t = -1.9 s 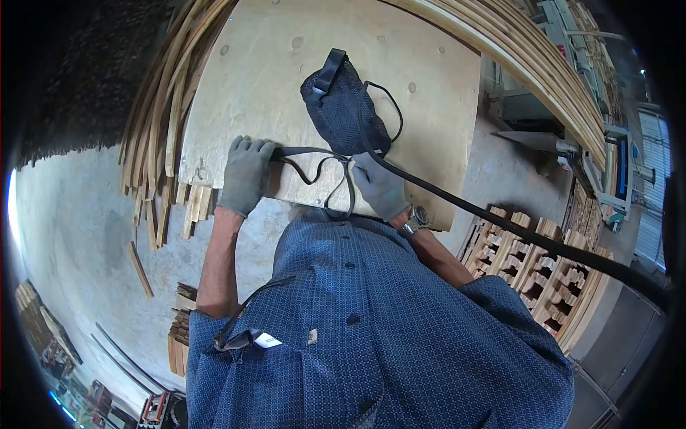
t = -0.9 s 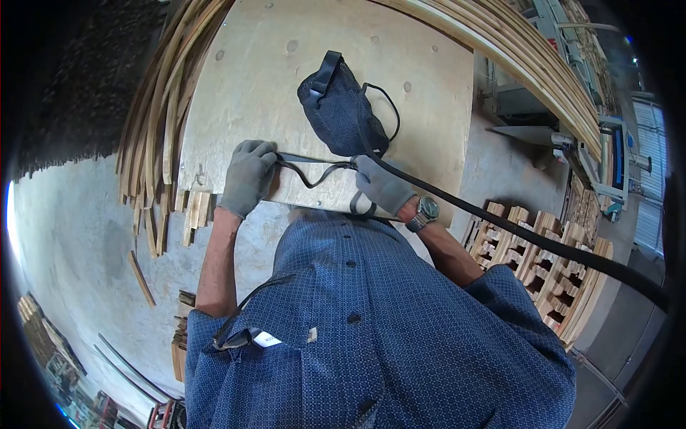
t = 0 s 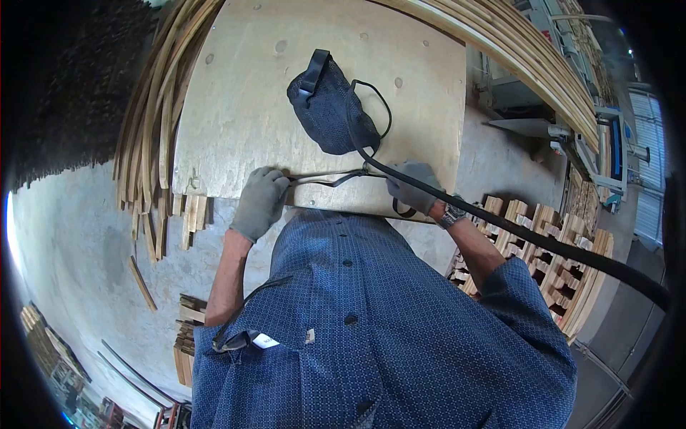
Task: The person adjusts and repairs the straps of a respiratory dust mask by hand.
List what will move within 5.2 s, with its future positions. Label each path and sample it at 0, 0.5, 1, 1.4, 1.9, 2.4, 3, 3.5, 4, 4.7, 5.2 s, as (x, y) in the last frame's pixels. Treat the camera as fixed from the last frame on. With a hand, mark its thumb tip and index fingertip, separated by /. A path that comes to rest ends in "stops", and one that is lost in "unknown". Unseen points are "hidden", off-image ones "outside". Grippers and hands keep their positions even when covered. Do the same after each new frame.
black fabric pouch with buckle strap: (331, 112) (331, 113) (333, 113) (333, 112) (334, 114) (335, 116) (331, 122) (329, 126) (309, 121) (310, 91) (279, 168)
left hand: (285, 190)/(287, 185) (278, 218)/(277, 215) (285, 228)/(286, 222) (295, 232)/(293, 227) (303, 241)/(305, 234) (289, 235)/(290, 230) (245, 249)/(246, 246) (229, 249)/(235, 240) (208, 229)/(205, 225) (217, 208)/(214, 205) (202, 199)/(206, 198)
right hand: (391, 179)/(391, 177) (374, 179)/(378, 177) (365, 174)/(371, 171) (352, 203)/(359, 198) (338, 211)/(344, 213) (312, 250)/(320, 249) (276, 260)/(287, 261) (229, 260)/(244, 255) (279, 181)/(277, 165) (255, 172)/(252, 165) (172, 138)/(167, 114)

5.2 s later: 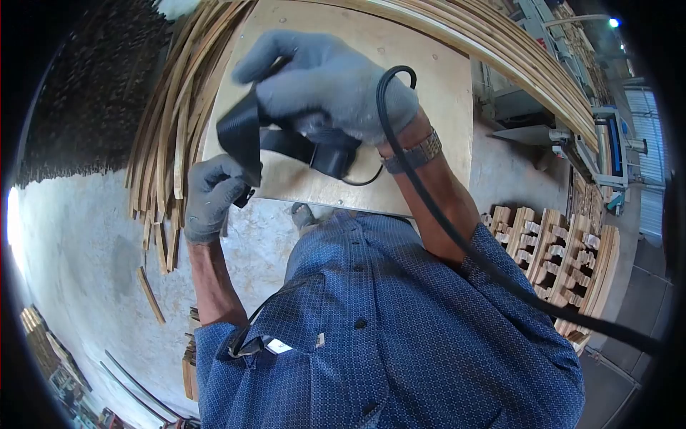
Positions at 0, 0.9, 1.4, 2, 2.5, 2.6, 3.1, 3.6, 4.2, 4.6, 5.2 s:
black fabric pouch with buckle strap: (332, 145) (344, 114) (336, 120) (339, 127) (342, 118) (335, 121) (332, 132) (335, 134) (326, 132) (331, 125) (332, 124)
left hand: (245, 180)/(248, 181) (185, 180)/(191, 170) (262, 138)/(285, 135) (274, 162)/(293, 171) (228, 160)/(238, 138) (217, 156)/(227, 136) (182, 169)/(189, 153) (242, 208)/(243, 164) (234, 161)/(251, 148) (264, 166)/(271, 146) (249, 166)/(278, 152)
right hand: (252, 93)/(243, 78) (231, 89)/(238, 100) (224, 83)/(229, 81) (235, 42)/(243, 38) (243, 98)/(253, 90) (258, 162)/(267, 150) (324, 207)/(333, 199) (371, 195)/(381, 194) (312, 201)/(307, 187) (286, 175)/(284, 158) (287, 186)/(289, 179)

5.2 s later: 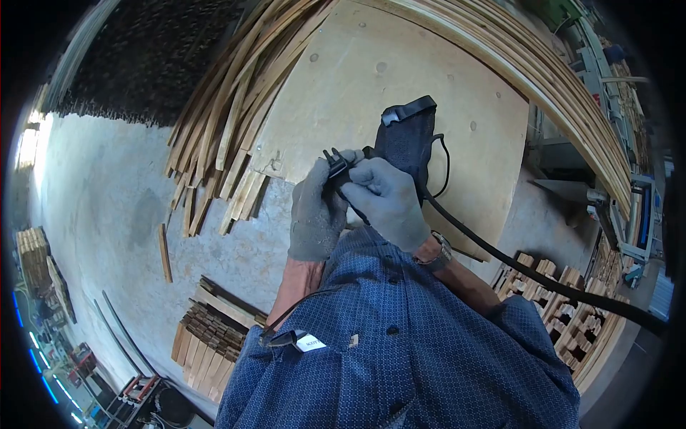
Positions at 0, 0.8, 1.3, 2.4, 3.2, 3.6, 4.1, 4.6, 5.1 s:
left hand: (319, 160)/(347, 154) (333, 213)/(336, 214) (340, 213)/(340, 211) (320, 197)/(323, 188) (319, 194)/(316, 182) (312, 192)/(307, 178) (323, 194)/(328, 180) (326, 202)/(329, 181) (322, 197)/(323, 173)
right hand: (349, 188)/(352, 182) (343, 217)/(350, 218) (350, 221)/(359, 209) (341, 215)/(350, 209) (344, 213)/(348, 207) (341, 208)/(346, 204) (338, 212)/(346, 202) (356, 200)/(357, 192) (366, 187)/(364, 177)

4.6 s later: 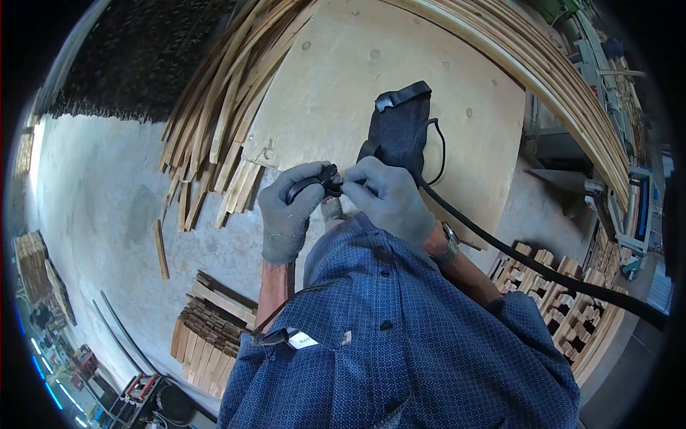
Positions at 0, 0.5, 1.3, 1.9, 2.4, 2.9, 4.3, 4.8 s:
black fabric pouch with buckle strap: (399, 132) (400, 129) (401, 119) (410, 118) (412, 111) (397, 99) (407, 110) (409, 114)
left hand: (319, 188)/(321, 167) (315, 183)/(315, 158) (239, 130)/(243, 106) (252, 89)/(264, 71) (273, 85)/(286, 68) (248, 82)/(258, 66) (305, 95)/(309, 85) (306, 99)/(316, 93)
right hand: (350, 185)/(350, 178) (360, 172)/(358, 162) (345, 175)/(343, 162) (334, 148)/(349, 124) (326, 116)/(333, 114) (354, 129)/(368, 132) (323, 125)/(338, 126) (336, 138)/(339, 129)

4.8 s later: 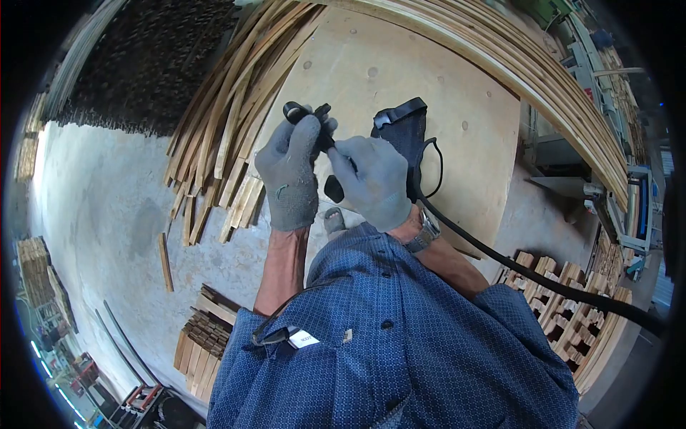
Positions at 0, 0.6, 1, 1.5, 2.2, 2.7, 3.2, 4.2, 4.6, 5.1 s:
black fabric pouch with buckle strap: (403, 131) (404, 135) (401, 137) (406, 135) (405, 134) (404, 130) (394, 136) (397, 151) stops
left hand: (308, 119)/(318, 114) (317, 127)/(324, 123) (308, 125)/(315, 122) (326, 127)/(329, 127) (276, 109)/(293, 105) (277, 108)/(294, 104) (264, 106)/(281, 101) (220, 114)/(237, 103) (223, 115)/(240, 105) (236, 151)/(249, 144)
right hand: (336, 156)/(339, 147) (330, 154)/(340, 151) (334, 159)/(340, 155) (334, 148)/(342, 144) (351, 149)/(353, 144) (337, 154)/(341, 151) (353, 180)/(360, 182) (402, 183)/(409, 170) (361, 190)/(367, 167) (377, 194)/(380, 192)

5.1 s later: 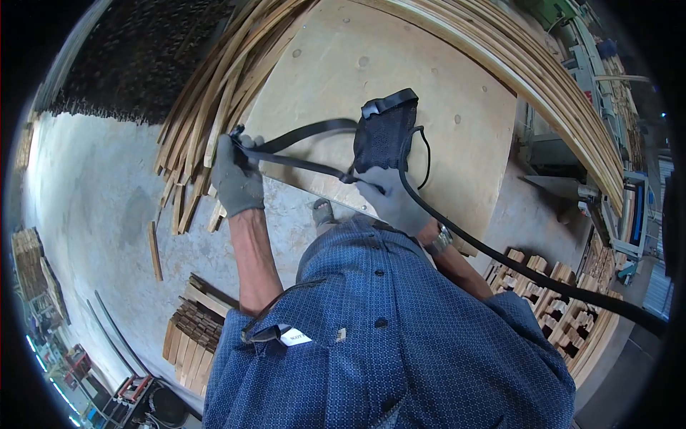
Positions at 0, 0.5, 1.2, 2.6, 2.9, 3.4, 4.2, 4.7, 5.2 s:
left hand: (218, 140)/(232, 133) (268, 161)/(274, 168) (359, 192)/(364, 202) (356, 207)/(361, 183) (362, 210)/(360, 193) (359, 207)/(364, 184) (366, 203)/(364, 188) (374, 197)/(369, 182) (365, 187)/(361, 196)
right hand: (361, 186)/(364, 184) (374, 192)/(376, 192) (373, 197)/(375, 199) (369, 192)/(375, 205) (367, 195)/(372, 204) (367, 192)/(378, 200) (368, 184)/(373, 196) (385, 166)/(382, 174) (377, 177)/(376, 187)

